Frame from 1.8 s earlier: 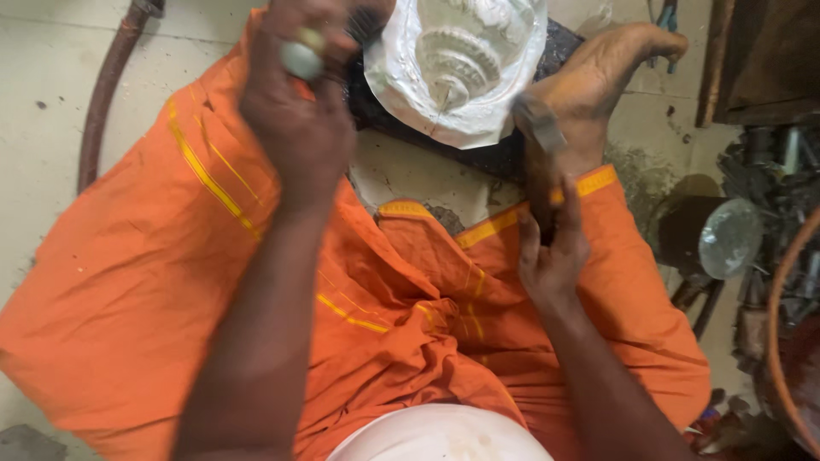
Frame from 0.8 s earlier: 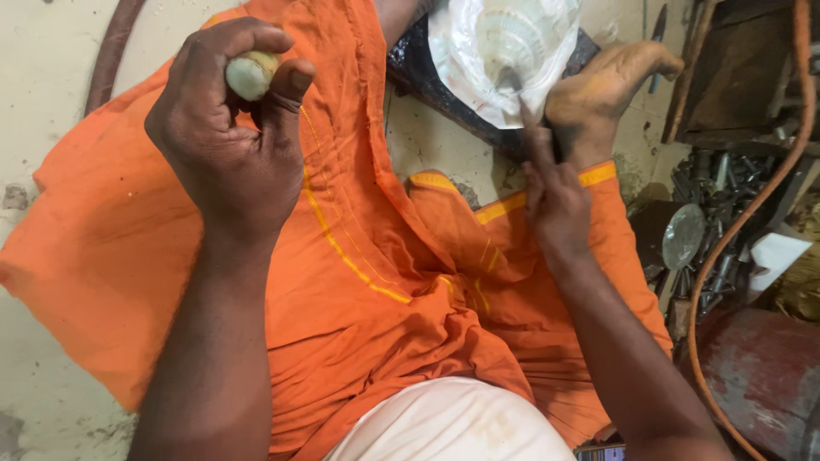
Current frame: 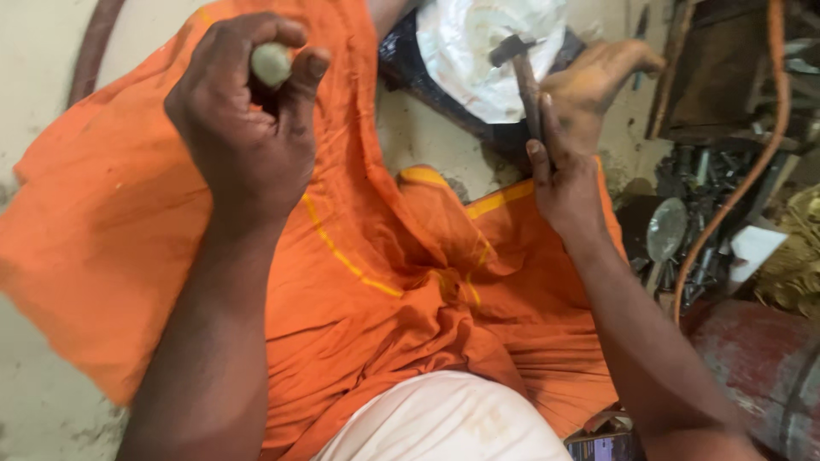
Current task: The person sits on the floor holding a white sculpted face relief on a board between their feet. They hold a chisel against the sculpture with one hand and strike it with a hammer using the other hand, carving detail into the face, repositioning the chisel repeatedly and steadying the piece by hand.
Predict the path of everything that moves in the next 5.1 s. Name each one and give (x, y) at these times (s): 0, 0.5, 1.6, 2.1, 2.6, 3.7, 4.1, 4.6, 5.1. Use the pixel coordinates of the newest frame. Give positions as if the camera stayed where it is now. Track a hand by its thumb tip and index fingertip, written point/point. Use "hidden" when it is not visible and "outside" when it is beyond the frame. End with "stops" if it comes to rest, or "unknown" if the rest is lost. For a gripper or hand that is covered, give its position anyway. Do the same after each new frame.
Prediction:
small hammer with wooden handle: (533, 118) (540, 120) (544, 124) (523, 193) (479, 198) (496, 193) (490, 210) (534, 147) (520, 163)
short yellowish-green punch: (272, 64) (268, 65) (304, 66) (362, 129) (340, 117) (376, 248) (316, 203) (351, 253) (352, 225)
left hand: (321, 55)/(285, 52) (322, 51)/(285, 45) (351, 60)/(314, 56) (372, 129)/(365, 106) (359, 120)/(348, 88) (409, 249)/(404, 214) (345, 202)/(330, 206) (351, 258)/(339, 247) (360, 233)/(350, 221)
right hand: (542, 134)/(561, 84) (561, 147)/(559, 142) (524, 150)/(541, 121) (517, 202)/(535, 172) (486, 189)/(487, 175) (498, 183)/(493, 179) (483, 229)/(506, 204) (520, 178)/(546, 143) (512, 194)/(537, 156)

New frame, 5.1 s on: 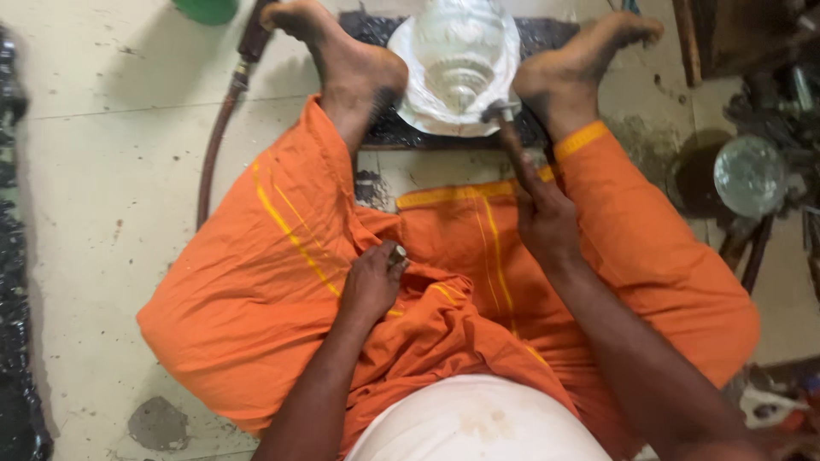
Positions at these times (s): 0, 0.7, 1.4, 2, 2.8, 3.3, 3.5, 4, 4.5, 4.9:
small hammer with wooden handle: (520, 161) (501, 148) (496, 157) (491, 152) (490, 142) (484, 138) (481, 136) (483, 120) (483, 122) (480, 128)
right hand: (528, 191)/(530, 150) (512, 182)/(508, 149) (508, 191)/(505, 157) (505, 184)/(502, 147) (505, 177)/(505, 142) (498, 172)/(494, 138) (494, 171)/(489, 138) (492, 155)/(489, 121) (491, 162)/(487, 128) (494, 162)/(491, 129)

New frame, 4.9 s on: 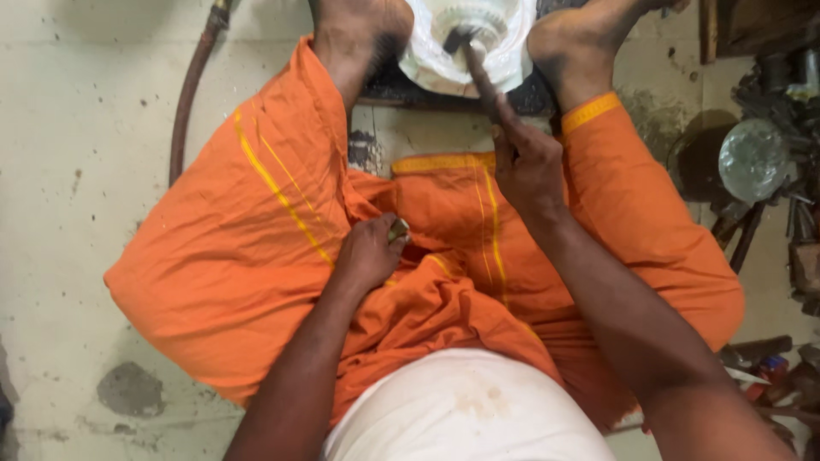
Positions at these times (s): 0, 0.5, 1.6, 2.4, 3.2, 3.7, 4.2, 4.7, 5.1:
small hammer with wooden handle: (488, 92) (478, 75) (489, 102) (512, 118) (497, 130) (519, 125) (516, 132) (546, 96) (553, 104)
right hand: (499, 131)/(501, 94) (488, 117)/(477, 77) (496, 143)/(494, 106) (519, 157)/(522, 122) (514, 165)/(502, 134) (551, 141)/(521, 119) (546, 129)/(513, 122) (564, 133)/(566, 93) (546, 140)/(561, 102)

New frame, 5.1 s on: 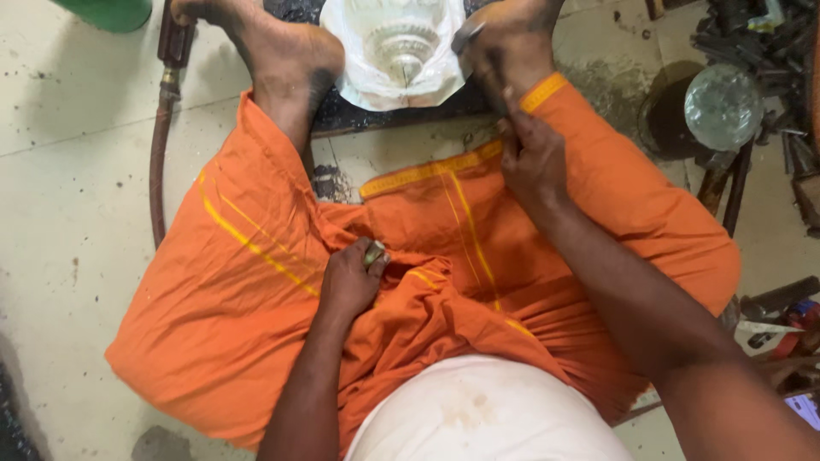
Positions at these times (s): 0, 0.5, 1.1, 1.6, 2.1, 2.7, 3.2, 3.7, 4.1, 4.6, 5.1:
small hammer with wooden handle: (500, 96) (464, 114) (480, 97) (493, 96) (492, 97) (491, 106) (489, 106) (484, 105) (475, 111) (475, 109) (469, 126)
right hand: (503, 131)/(505, 93) (480, 146)/(480, 112) (492, 120)/(493, 83) (496, 121)/(501, 86) (497, 125)/(504, 90) (500, 130)/(506, 95) (498, 138)/(501, 104) (492, 141)/(496, 103) (492, 146)/(493, 106) (484, 146)/(488, 108) (482, 151)/(483, 112)

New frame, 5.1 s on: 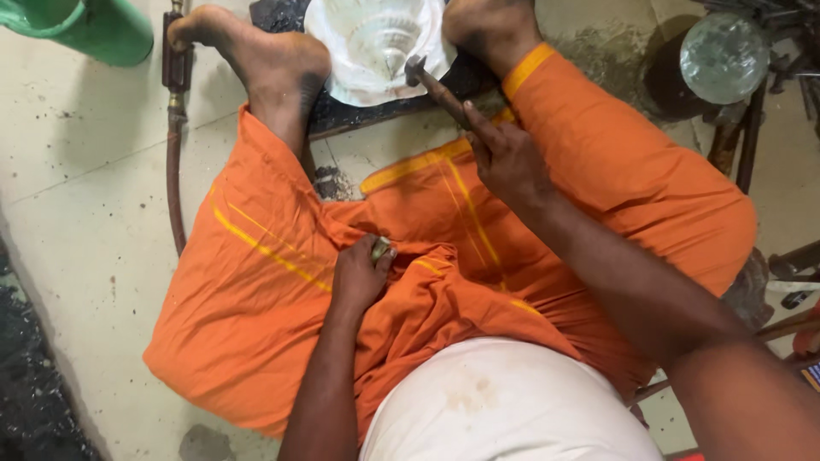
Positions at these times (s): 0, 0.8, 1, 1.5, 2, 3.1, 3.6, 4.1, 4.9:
small hammer with wooden handle: (457, 111) (513, 90) (664, 70) hidden hidden hidden hidden hidden hidden
short yellowish-green punch: (381, 250) (378, 244) (377, 239) (379, 245) (391, 312) (269, 86) (287, 11) hidden hidden
silvery-white face relief: (381, 36) (381, 36) (381, 36) (381, 36) (381, 36) (381, 36) (377, 39) (376, 134) (360, 154)
black rectangular board: (381, 56) (381, 56) (381, 56) (381, 56) (381, 56) (381, 56) (388, 52) (386, 121) (367, 127)
left hand: (392, 249)/(378, 241) (388, 245)/(376, 239) (386, 242)/(375, 237) (391, 247)/(376, 245) (399, 304)/(385, 292) (278, 98)/(266, 56) (299, 20)/(289, 5) (291, 181)/(282, 177) (223, 193)/(219, 186)
right hand: (475, 134)/(469, 96) (520, 111)/(524, 80) (662, 102)/(684, 68) (704, 228)/(718, 212) (656, 246)/(676, 227) (448, 153)/(459, 114) (486, 92)/(498, 59) (479, 101)/(457, 55) (649, 317)/(669, 303)

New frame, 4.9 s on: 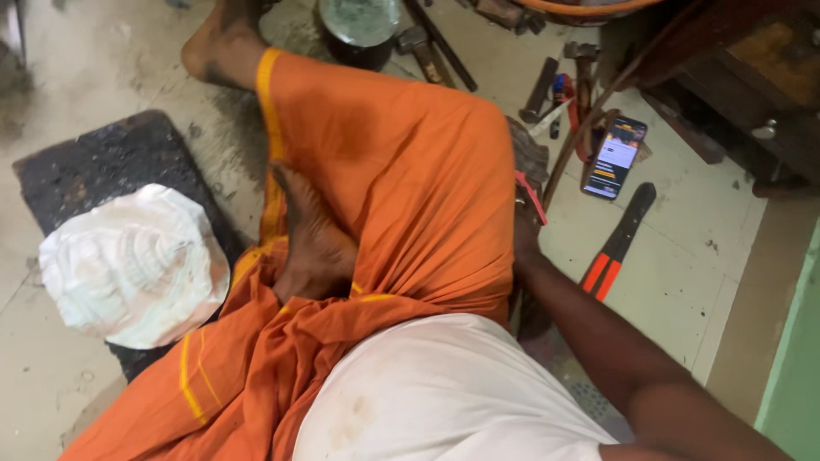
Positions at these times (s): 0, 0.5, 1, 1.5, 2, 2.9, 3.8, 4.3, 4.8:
small hammer with wooden handle: hidden hidden hidden hidden (354, 138) (189, 163) (153, 127) (269, 58) (197, 170)
brown wooden chisel: hidden hidden outside outside outside (4, 240) (22, 234) (74, 218) (97, 210)
left hand: (37, 416)/(29, 413) outside outside outside outside (79, 215)/(6, 213) (87, 206)/(33, 211) (129, 205)/(85, 202) (144, 208)/(98, 190)
right hand: (494, 212)/(499, 191) (483, 178)/(484, 168) unknown

